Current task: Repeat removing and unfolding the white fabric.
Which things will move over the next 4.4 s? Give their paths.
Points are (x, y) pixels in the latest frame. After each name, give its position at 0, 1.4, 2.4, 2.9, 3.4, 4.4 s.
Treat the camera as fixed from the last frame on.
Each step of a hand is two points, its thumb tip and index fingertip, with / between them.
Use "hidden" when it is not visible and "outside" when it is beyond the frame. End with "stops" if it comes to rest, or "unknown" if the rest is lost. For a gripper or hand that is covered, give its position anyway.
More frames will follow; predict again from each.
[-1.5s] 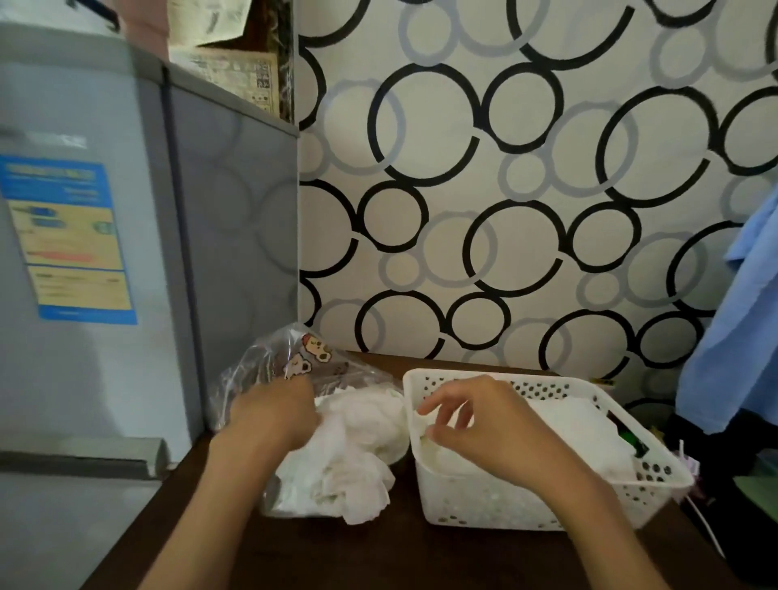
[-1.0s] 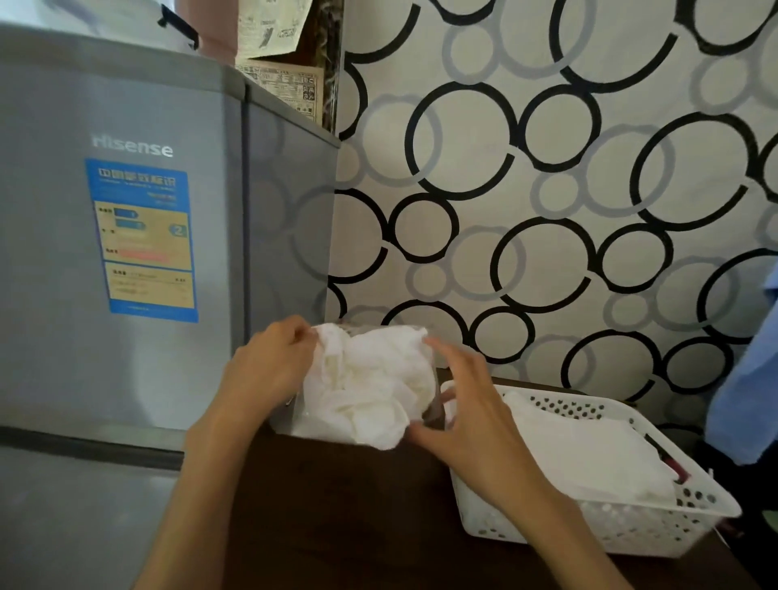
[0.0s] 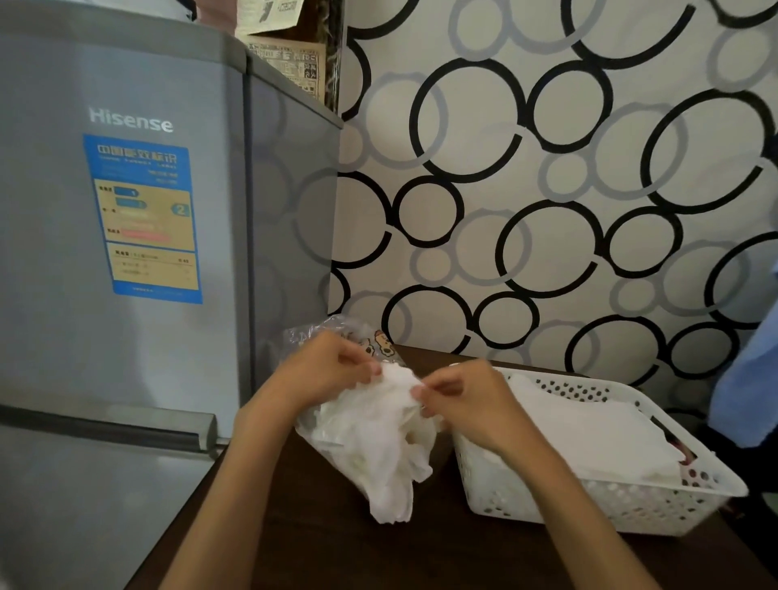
bunch of white fabric gloves: (365, 450) (375, 461) (440, 450) stops
white fabric glove: (391, 401) (446, 392) (534, 391) (583, 384) (640, 363) (606, 429)
left hand: (381, 366)/(385, 373) (390, 428)/(405, 382) (482, 362)/(480, 363) (506, 367)/(478, 396) (505, 332)/(513, 358) (550, 416)/(535, 392)
right hand: (412, 389)/(409, 388) (475, 334)/(461, 343) (460, 416)/(467, 344) (595, 331)/(579, 324) (670, 333)/(673, 323) (638, 426)/(611, 386)

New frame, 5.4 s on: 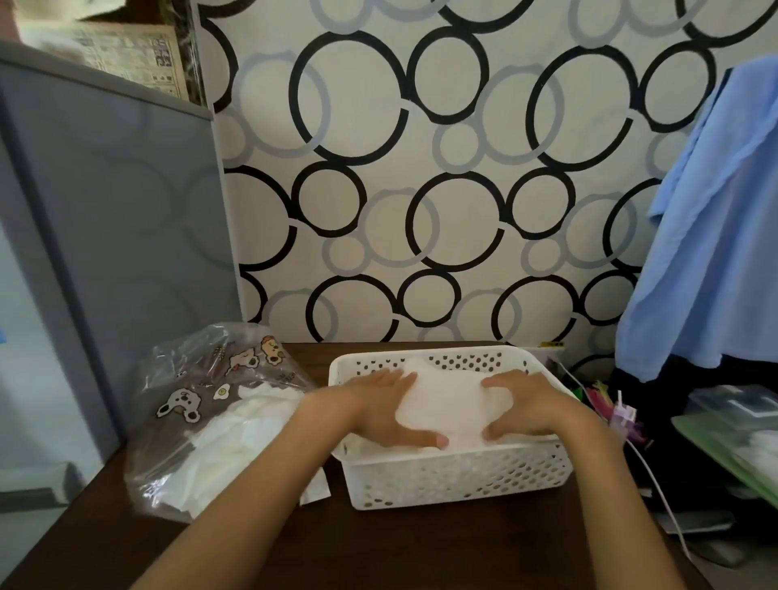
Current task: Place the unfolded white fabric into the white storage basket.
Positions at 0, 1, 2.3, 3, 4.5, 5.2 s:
clear plastic bag with cartoon prints: (204, 395) (217, 369) (195, 380) stops
bunch of white fabric gloves: (231, 453) (200, 463) (226, 453) stops
white fabric glove: (444, 408) (409, 421) (409, 421) (409, 421) (409, 421) hidden
white fabric glove: hidden hidden (228, 386) (283, 398) (315, 348) (439, 392)
left hand: (438, 437)/(419, 369) (212, 358)/(221, 364) (232, 337)/(247, 350) (299, 363)/(310, 368) (280, 293)/(305, 314) (416, 335)/(400, 350)
right hand: (479, 432)/(478, 377) (222, 433)/(267, 388) (321, 344)/(306, 355) (344, 367)/(350, 332) (383, 242)/(379, 261) (505, 349)/(501, 348)

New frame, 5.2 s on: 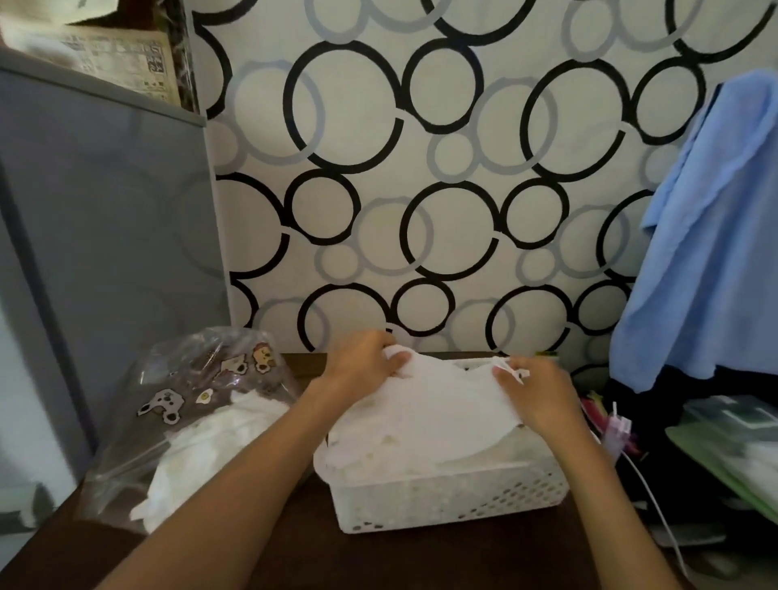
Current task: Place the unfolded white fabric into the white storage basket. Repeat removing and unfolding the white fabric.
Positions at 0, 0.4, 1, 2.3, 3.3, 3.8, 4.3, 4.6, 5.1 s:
bunch of white fabric gloves: (207, 456) (207, 456) (207, 456) (211, 470) (208, 471) (218, 470) (215, 465) (188, 463) (188, 463)
white fabric glove: (432, 408) (458, 424) (419, 429) (306, 477) stops
white fabric glove: hidden hidden hidden (200, 445) (203, 425) (209, 429) (250, 406) (314, 392) (374, 395)
left hand: (408, 347)/(392, 362) (438, 404)/(440, 357) (350, 385)/(361, 362) (205, 477)/(212, 416) (203, 468)/(232, 402) (230, 471)/(241, 404) (231, 489)/(259, 371) (314, 410)/(326, 379) (297, 342)/(310, 372)
right hand: (500, 361)/(496, 360) (496, 363)/(514, 333) (477, 415)/(476, 375) (191, 469)/(207, 469) (247, 374)/(244, 365) (261, 345)/(254, 337) (294, 317)/(290, 307) (381, 314)/(370, 311) (453, 329)/(437, 327)

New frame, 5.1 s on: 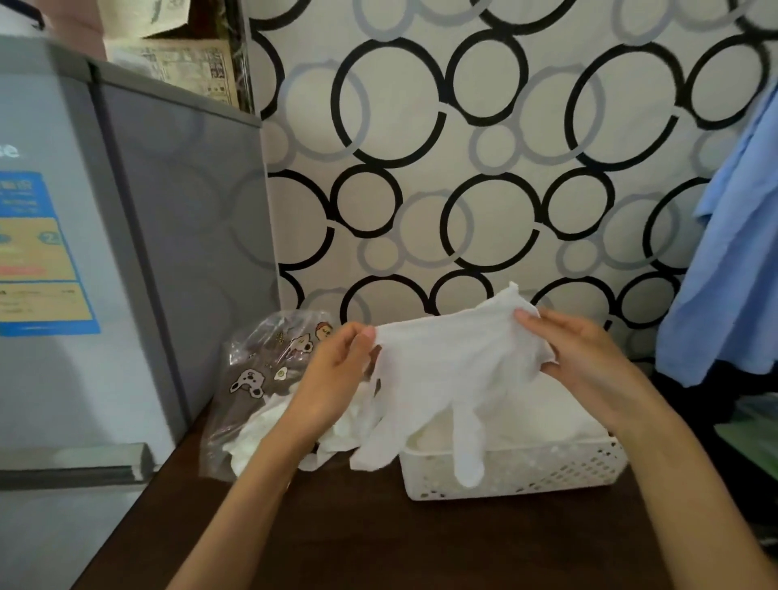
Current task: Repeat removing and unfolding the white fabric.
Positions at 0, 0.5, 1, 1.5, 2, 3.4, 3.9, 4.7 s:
clear plastic bag with cartoon prints: (267, 371) (267, 371) (267, 371) (267, 371) (267, 371) (255, 367) (218, 360) (155, 359)
bunch of white fabric gloves: (274, 432) (274, 432) (274, 432) (274, 432) (274, 432) (290, 418) (273, 422) (285, 432)
white fabric glove: (447, 371) (455, 353) (492, 400) (485, 402) (491, 407) (498, 405) stops
left hand: (370, 325)/(381, 352) (380, 283)/(385, 302) (456, 332)/(444, 322) (449, 405)/(452, 407) (476, 443)/(452, 374) (232, 396)/(254, 410) (238, 370)/(266, 371) (278, 384)/(281, 364)
right hand: (514, 315)/(499, 313) (519, 306)/(507, 309) (559, 359)/(566, 345) (527, 407)/(513, 372) (528, 424)/(515, 371) (265, 438)/(285, 436) (261, 401)/(276, 380) (285, 378)/(285, 374)

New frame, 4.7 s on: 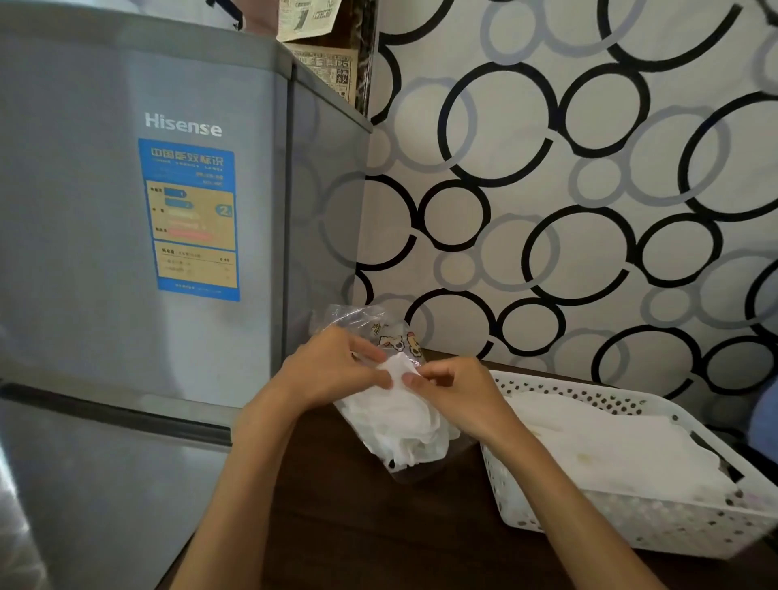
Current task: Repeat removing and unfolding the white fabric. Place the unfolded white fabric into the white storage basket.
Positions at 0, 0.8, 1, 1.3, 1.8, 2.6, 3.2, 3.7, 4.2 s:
bunch of white fabric gloves: (401, 428) (423, 425) (423, 425) (390, 405) (400, 447) (386, 412) (384, 419) (379, 434) (379, 434)
white fabric glove: (395, 392) (386, 403) (374, 402) (359, 396) (355, 397) (341, 368) (352, 375) (425, 395) (565, 361)
left hand: (396, 381)/(396, 361) (421, 349)/(403, 359) (396, 363)/(384, 369) (362, 343)/(368, 354) (345, 339)/(351, 347) (333, 304)/(329, 317) (341, 294)/(355, 305) (437, 323)/(435, 309) (539, 352)/(533, 349)
right hand: (400, 375)/(396, 371) (406, 352)/(404, 347) (397, 363)/(381, 350) (363, 410)/(390, 342) (383, 420)/(377, 406) (385, 451)/(367, 415) (400, 435)/(382, 430) (427, 365)/(433, 348) (573, 355)/(566, 323)

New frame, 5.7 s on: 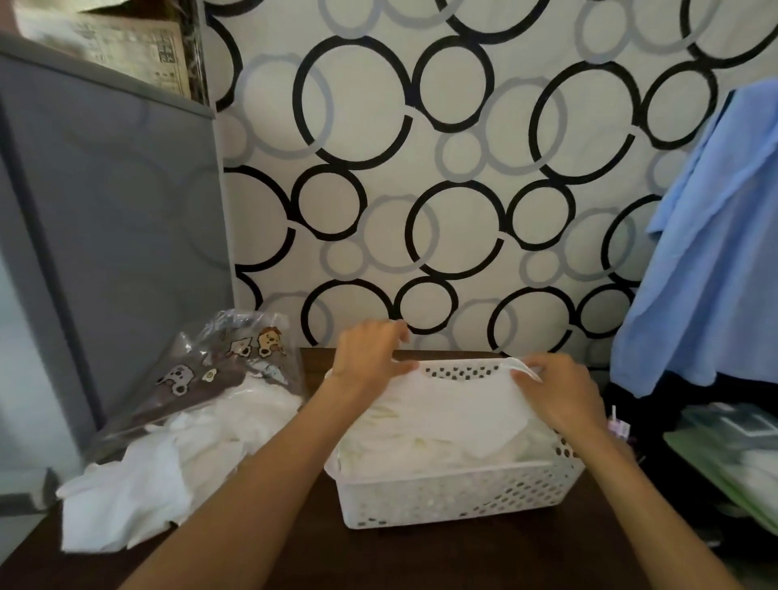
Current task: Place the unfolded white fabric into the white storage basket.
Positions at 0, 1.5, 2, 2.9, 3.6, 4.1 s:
clear plastic bag with cartoon prints: (219, 371) (219, 371) (194, 382) (143, 419) stops
bunch of white fabric gloves: (176, 468) (178, 459) (209, 443) (183, 516) (203, 516) (205, 518)
left hand: (420, 353)/(407, 331) (144, 484)/(146, 412) (164, 418)/(178, 408) (166, 503)/(179, 436) (224, 513)/(247, 436) (213, 509)/(240, 444)
right hand: (516, 365)/(510, 365) (152, 522)/(224, 470) (216, 438)/(223, 440) (230, 483)/(240, 465) (251, 477)/(256, 446) (255, 458)/(264, 447)

